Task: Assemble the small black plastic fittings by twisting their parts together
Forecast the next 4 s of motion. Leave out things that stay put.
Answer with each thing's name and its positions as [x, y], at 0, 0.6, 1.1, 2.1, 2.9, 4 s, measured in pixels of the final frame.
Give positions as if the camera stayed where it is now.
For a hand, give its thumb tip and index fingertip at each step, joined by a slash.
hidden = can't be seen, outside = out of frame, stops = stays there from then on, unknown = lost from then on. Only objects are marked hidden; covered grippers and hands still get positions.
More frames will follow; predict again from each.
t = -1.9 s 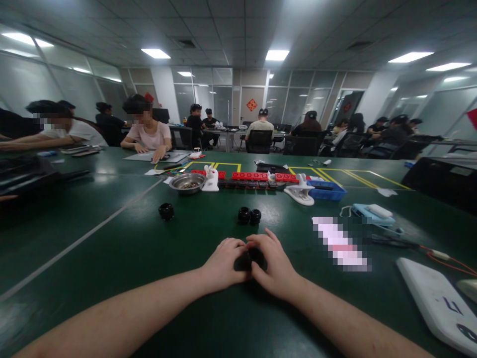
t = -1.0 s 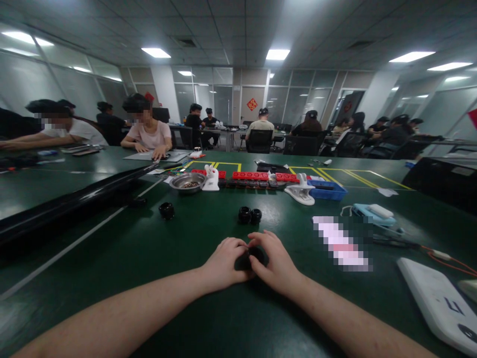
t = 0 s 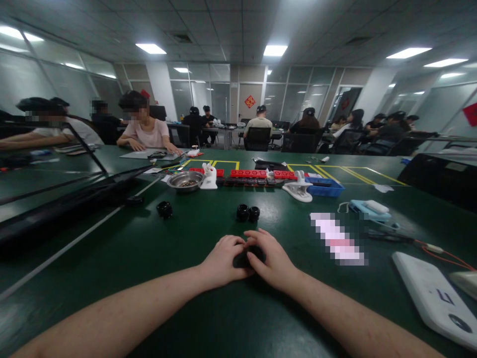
left hand: [252, 273]/[253, 250] [250, 272]/[251, 254] [252, 273]/[251, 255] [247, 262]/[246, 247] stops
right hand: [253, 254]/[244, 236] [255, 261]/[242, 238] [254, 257]/[247, 239] [254, 255]/[250, 229] [252, 253]/[247, 230] [249, 248]/[252, 229]

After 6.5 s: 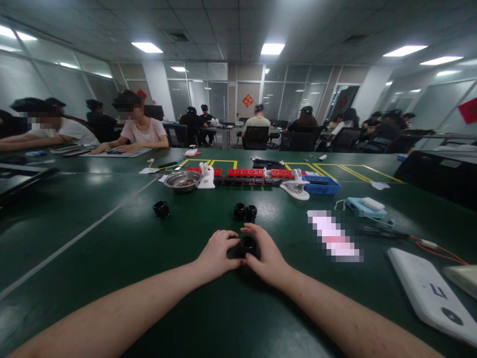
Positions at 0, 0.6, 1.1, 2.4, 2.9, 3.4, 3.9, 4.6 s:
right hand: [250, 254]/[245, 227] [245, 251]/[251, 219] [245, 250]/[250, 224] [249, 252]/[247, 226] [250, 252]/[247, 225] [246, 253]/[245, 226] [246, 251]/[247, 225] [246, 248]/[248, 228]

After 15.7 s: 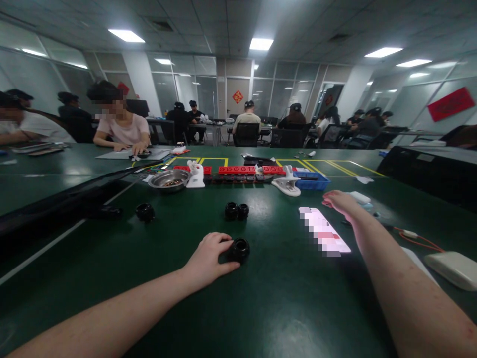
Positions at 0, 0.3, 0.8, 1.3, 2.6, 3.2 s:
right hand: [325, 200]/[318, 199] [320, 211]/[305, 207] [315, 206]/[318, 199] [306, 209]/[316, 203] unknown

